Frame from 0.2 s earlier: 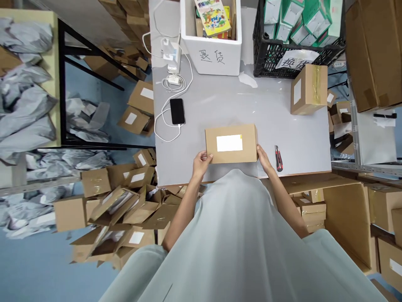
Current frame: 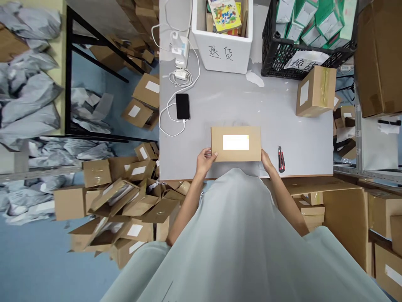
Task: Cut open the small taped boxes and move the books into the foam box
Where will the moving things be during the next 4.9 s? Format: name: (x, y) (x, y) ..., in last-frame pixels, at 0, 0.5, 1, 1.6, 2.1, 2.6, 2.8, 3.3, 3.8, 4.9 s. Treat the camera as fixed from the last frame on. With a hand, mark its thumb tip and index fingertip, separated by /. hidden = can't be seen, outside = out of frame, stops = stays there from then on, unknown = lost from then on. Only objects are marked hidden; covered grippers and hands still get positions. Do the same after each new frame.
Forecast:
long taped cardboard box: (236, 143) (237, 145) (241, 143) (240, 141) (238, 140) (237, 140) (237, 141) (240, 141) (241, 143) (229, 158)
short taped cardboard box: (317, 91) (317, 91) (317, 91) (317, 91) (320, 90) (304, 93) (297, 87) stops
red and black utility knife: (281, 159) (281, 159) (281, 159) (281, 159) (281, 159) (281, 159) (281, 159) (281, 157) (271, 142) (247, 152)
left hand: (216, 154)/(212, 150) (212, 129)/(218, 132) (220, 146)/(216, 143) (217, 147)/(213, 142) (229, 135)/(214, 128) (227, 134)/(211, 129) (227, 134)/(212, 129) (229, 136)/(215, 130) (230, 139)/(217, 129) (210, 166)/(208, 155)

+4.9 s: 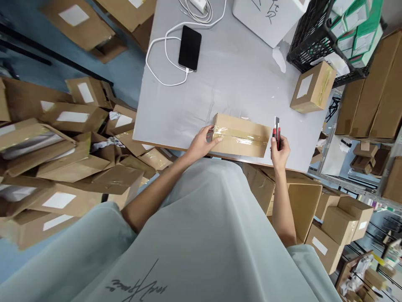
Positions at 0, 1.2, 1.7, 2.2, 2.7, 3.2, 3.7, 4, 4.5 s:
long taped cardboard box: (242, 136) (241, 139) (241, 135) (239, 135) (231, 132) (224, 132) (256, 137) (259, 136) (255, 135)
red and black utility knife: (277, 134) (226, 138) (232, 133) (268, 141) (294, 144) (262, 143) (292, 141) (288, 142) (279, 142)
left hand: (220, 139)/(216, 126) (223, 141)/(216, 122) (222, 139)/(219, 125) (221, 137)/(219, 124) (211, 131)/(206, 120) (196, 129)/(192, 116) (230, 138)/(229, 126) (247, 120)/(244, 113) (237, 122)/(238, 114)
right hand: (268, 139)/(270, 136) (237, 142)/(228, 135) (242, 137)/(232, 133) (281, 147)/(270, 140) (291, 150)/(291, 147) (259, 143)/(258, 144) (286, 144)/(288, 142) (284, 146)/(285, 142) (272, 147)/(273, 141)

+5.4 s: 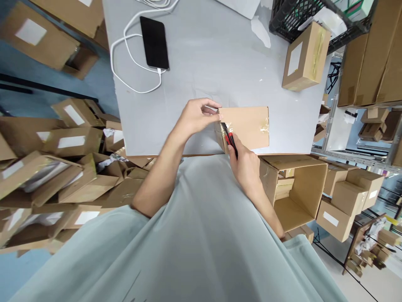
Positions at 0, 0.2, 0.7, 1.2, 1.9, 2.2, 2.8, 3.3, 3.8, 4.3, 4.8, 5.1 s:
long taped cardboard box: (244, 128) (243, 129) (243, 130) (244, 132) (243, 131) (244, 132) (244, 134) (243, 133) (228, 134) (224, 131) stops
red and black utility knife: (230, 139) (225, 138) (223, 141) (225, 150) (224, 143) (224, 144) (226, 154) (274, 141) (255, 144) (255, 141) (252, 138) (253, 130)
left hand: (224, 117)/(220, 109) (224, 118)/(220, 111) (222, 118)/(220, 112) (222, 120)/(220, 113) (223, 123)/(219, 115) (224, 125)/(219, 119) (220, 127)/(218, 124) (223, 119)/(219, 115) (243, 118)/(247, 108) (252, 117)/(253, 114) stops
right hand: (230, 146)/(230, 132) (225, 149)/(229, 134) (222, 155)/(226, 140) (229, 167)/(230, 150) (230, 158)/(230, 139) (231, 164)/(230, 142) (237, 177)/(230, 156) (270, 138)/(267, 147) (251, 145)/(250, 153) (255, 147)/(258, 136) (252, 146)/(257, 134) (253, 146)/(257, 131)

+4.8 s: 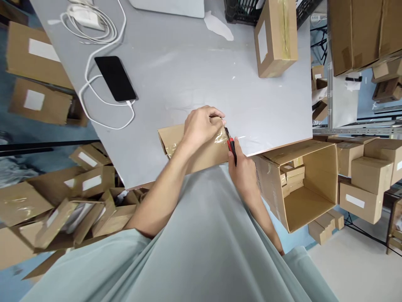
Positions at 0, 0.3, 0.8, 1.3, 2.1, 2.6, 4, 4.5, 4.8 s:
long taped cardboard box: (195, 148) (194, 147) (196, 147) (198, 149) (182, 152) (175, 149) (222, 147) stops
red and black utility knife: (231, 144) (228, 137) (230, 145) (234, 163) (244, 142) (224, 139) (215, 154) (210, 152) (203, 152)
left hand: (222, 122)/(224, 119) (223, 120)/(225, 119) (224, 124)/(229, 122) (227, 124)/(230, 124) (158, 142)/(139, 121) (124, 143)/(122, 139) (203, 161)/(199, 142) stops
right hand: (231, 154)/(235, 139) (231, 154)/(234, 136) (237, 164)/(237, 145) (239, 177)/(239, 157) (238, 144)/(239, 147) (220, 141)/(222, 146) (217, 159)/(219, 151) (218, 153)/(218, 150) (217, 150)/(213, 150)

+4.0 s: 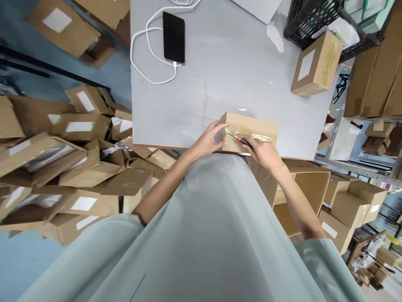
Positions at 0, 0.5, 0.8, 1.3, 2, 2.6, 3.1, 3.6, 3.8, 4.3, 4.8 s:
long taped cardboard box: (249, 136) (248, 135) (249, 134) (250, 135) (252, 135) (242, 135) (269, 127) stops
red and black utility knife: (242, 140) (238, 137) (233, 134) (264, 140) (291, 144) (270, 135) (298, 125) (282, 122) (286, 126) (256, 136) (254, 136)
left hand: (228, 142)/(230, 125) (227, 144)/(230, 126) (227, 144)/(229, 126) (228, 142)/(229, 126) (237, 139)/(229, 125) (225, 122)/(212, 119) (247, 120)/(241, 116) (258, 111)/(253, 104) (256, 111)/(249, 106) (256, 111)/(252, 106) (252, 111)/(253, 106)
right hand: (245, 145)/(244, 139) (247, 140)/(244, 138) (248, 136)/(241, 136) (274, 141)/(267, 141) (292, 145)/(289, 145) (266, 133)/(265, 136) (300, 129)/(297, 120) (286, 130)/(284, 118) (289, 131)/(289, 123) (256, 142)/(256, 128) (254, 142)/(254, 128)

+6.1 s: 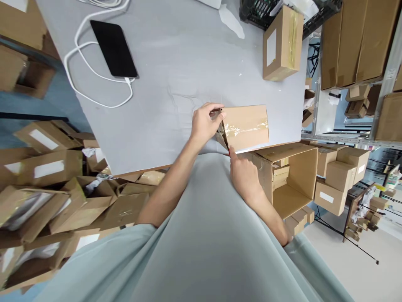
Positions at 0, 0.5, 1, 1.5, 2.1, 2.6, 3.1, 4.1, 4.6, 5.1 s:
long taped cardboard box: (245, 128) (246, 128) (253, 125) (244, 127) (241, 126) (240, 126) (236, 127) (229, 129) (204, 133) (235, 127)
red and black utility knife: (229, 149) (283, 137) (282, 125) (293, 127) (287, 122) (290, 120) (286, 136) (268, 130) (272, 135) hidden
left hand: (224, 115)/(226, 108) (229, 121)/(218, 107) (251, 121)/(243, 104) (263, 109)/(262, 102) (263, 110)/(263, 104) (262, 111)/(262, 106) unknown
right hand: (238, 164)/(231, 148) (276, 141)/(276, 141) (269, 131)/(266, 127) (274, 136)/(269, 127) (270, 137)/(268, 125) (274, 138)/(269, 125) (273, 150)/(268, 137) (265, 136)/(264, 133) (241, 125)/(230, 130) (266, 125)/(257, 126)

